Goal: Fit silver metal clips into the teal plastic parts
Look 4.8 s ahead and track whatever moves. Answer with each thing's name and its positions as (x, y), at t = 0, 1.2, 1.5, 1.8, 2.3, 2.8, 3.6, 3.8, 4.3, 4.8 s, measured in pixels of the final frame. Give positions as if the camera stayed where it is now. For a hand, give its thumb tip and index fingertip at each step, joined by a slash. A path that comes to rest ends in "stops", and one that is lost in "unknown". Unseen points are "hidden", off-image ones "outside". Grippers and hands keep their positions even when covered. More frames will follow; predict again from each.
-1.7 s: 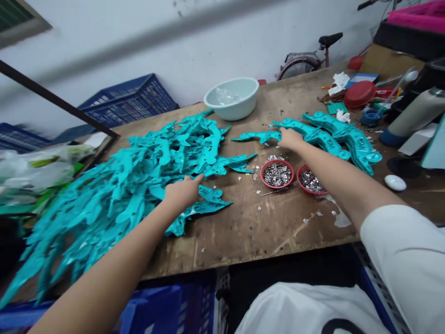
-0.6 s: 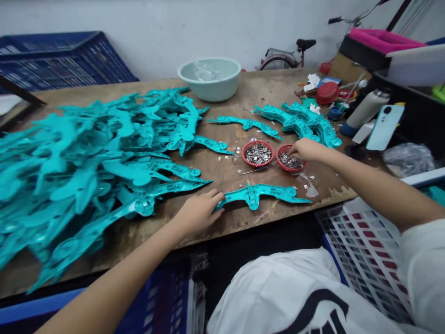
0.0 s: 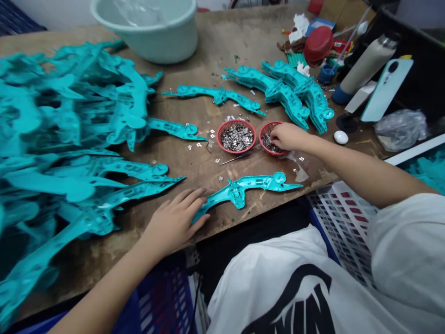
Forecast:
small silver metal clip: hidden hidden hidden hidden hidden (278, 134) (258, 166) (260, 161) (255, 156) (260, 157)
left hand: (205, 213)/(205, 206) (189, 222)/(204, 206) (191, 221)/(203, 204) (190, 221)/(204, 203) (188, 224)/(202, 206) (187, 223)/(204, 204) (197, 224)/(214, 215) stops
right hand: (274, 142)/(272, 144) (276, 137)/(267, 138) (271, 142)/(267, 143) (277, 136)/(270, 141) (279, 138)/(273, 140) (276, 136)/(273, 135) (260, 164)/(257, 172) (260, 164)/(256, 164) (250, 161)/(250, 158) (254, 160)/(254, 159)

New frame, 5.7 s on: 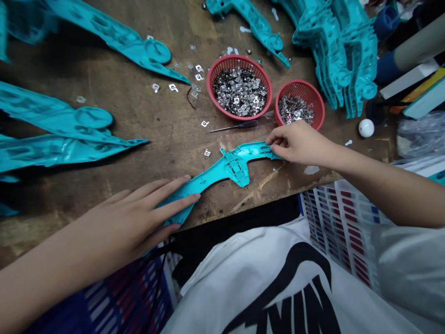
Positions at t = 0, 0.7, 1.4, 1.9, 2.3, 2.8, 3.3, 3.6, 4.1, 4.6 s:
larger red basket of metal clips: (239, 88) (238, 87) (245, 94) (247, 117) (247, 119) (247, 119) (248, 119) (248, 119) (247, 111) (246, 100)
small silver metal clip: (269, 146) hidden hidden hidden hidden hidden hidden hidden hidden (272, 127)
left hand: (173, 217)/(197, 198) (170, 218)/(198, 198) (169, 217)/(198, 197) (168, 217)/(198, 199) (168, 218)/(199, 205) (147, 223)/(199, 214) (171, 215)/(197, 208) (168, 205)/(189, 201) (166, 198)/(186, 194) (167, 201)/(188, 198)
right hand: (273, 148)/(264, 149) (267, 141)/(252, 132) (270, 136)/(254, 137) (269, 148)/(255, 154) (269, 137)/(254, 137) (261, 152)/(254, 147) (274, 123)/(264, 126) (274, 125)/(268, 130) (271, 127)/(267, 124) (267, 130)/(270, 125)

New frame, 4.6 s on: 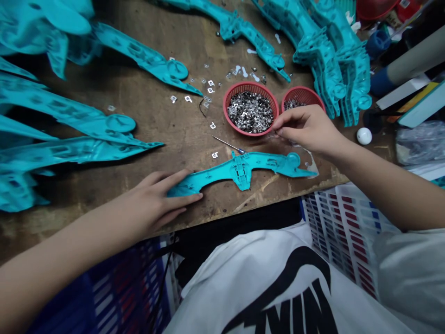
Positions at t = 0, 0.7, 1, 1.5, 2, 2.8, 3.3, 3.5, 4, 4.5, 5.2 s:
teal curved plastic part: (241, 169) (242, 172) (230, 155) (237, 168) stops
small silver metal clip: (274, 133) (275, 136) (279, 139) (272, 152) (267, 160) (265, 160) stops
left hand: (176, 199)/(195, 198) (175, 203)/(196, 199) (170, 195)/(189, 190) (170, 199)/(190, 196) (169, 201)/(193, 195) (165, 199)/(195, 192) (166, 200)/(196, 192) (163, 200)/(195, 193) (165, 202)/(189, 196) (167, 201)/(192, 196) (166, 198)/(194, 194)
right hand: (269, 136)/(272, 131) (268, 139)/(275, 125) (273, 140)/(287, 129) (265, 158)/(274, 156) (272, 157)/(270, 165) (271, 159)/(265, 168) (264, 162)/(267, 169) (260, 162)/(267, 166) (266, 158)/(263, 163) (264, 160)/(255, 161) (267, 158)/(260, 161)

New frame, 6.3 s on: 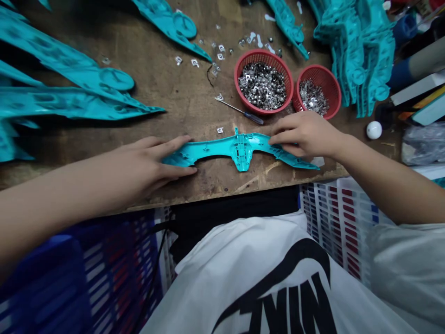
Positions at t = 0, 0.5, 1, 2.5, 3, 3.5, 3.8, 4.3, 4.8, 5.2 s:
teal curved plastic part: (241, 148) (233, 154) (218, 160) (211, 165) (211, 165) (211, 164) (211, 163) (213, 163) (214, 167) (212, 167)
small thin screwdriver: (240, 110) (240, 110) (254, 119) hidden hidden hidden hidden hidden (260, 142) (253, 147)
small silver metal clip: (270, 142) (259, 144) (243, 151) (239, 156) (241, 156) (240, 155) hidden hidden hidden hidden
left hand: (167, 173)/(192, 172) (165, 179)/(181, 180) (193, 177)/(216, 168) (220, 188)/(229, 150) (218, 186)/(232, 152) (220, 186)/(231, 152) (220, 186)/(232, 149) (221, 183)/(231, 149) (222, 184)/(239, 150) (223, 185)/(240, 149)
right hand: (277, 144)/(266, 146) (271, 144)/(251, 133) (266, 143)/(256, 138) (261, 164)/(249, 159) (264, 162)/(247, 159) (262, 159)/(250, 159) (255, 157)/(248, 155) (259, 160)/(246, 158) (243, 150)/(242, 148) (243, 150)/(243, 149)

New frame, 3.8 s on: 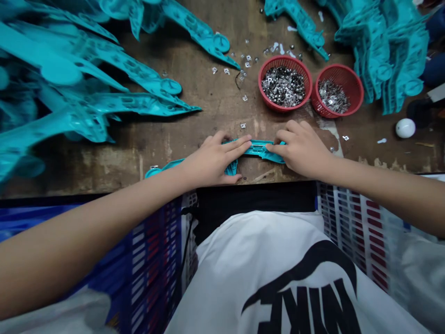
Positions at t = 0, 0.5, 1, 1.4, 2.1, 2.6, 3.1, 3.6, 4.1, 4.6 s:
small thin screwdriver: hidden hidden (281, 122) (278, 125) (282, 130) (284, 123) (280, 125) (305, 119) stops
left hand: (239, 175)/(251, 143) (240, 173)/(251, 142) (241, 174)/(258, 144) (242, 175)/(258, 143) (242, 174)/(259, 148) (242, 174)/(258, 148) (242, 174)/(255, 148) (241, 177)/(243, 141) (233, 177)/(237, 143) (233, 175)/(238, 144)
right hand: (272, 149)/(265, 149) (276, 152)/(264, 152) (262, 140)/(260, 140) (262, 140)/(262, 142) (263, 142)/(263, 144) (260, 135)/(261, 132) (263, 130)/(259, 129) (257, 137)/(250, 136) (250, 140)/(250, 144) (251, 136)/(252, 139)

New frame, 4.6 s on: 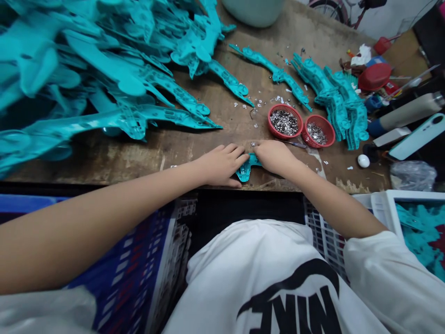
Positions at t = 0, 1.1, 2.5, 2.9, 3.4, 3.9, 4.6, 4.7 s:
teal curved plastic part: (245, 166) (244, 163) (280, 79) stops
teal curved plastic part: hidden hidden hidden hidden hidden (199, 1) (227, 4) (241, 5)
left hand: (239, 184)/(246, 158) (227, 173)/(242, 150) (230, 177)/(234, 174) (229, 178)/(234, 174) (225, 184)/(237, 178) (226, 181)/(235, 173) (223, 171)/(241, 161) (221, 169)/(239, 160)
right hand: (259, 152)/(257, 156) (264, 152)/(261, 153) (282, 83)/(285, 76) (286, 87)/(288, 83) (284, 85)/(288, 80) (231, 74)/(224, 39) outside outside

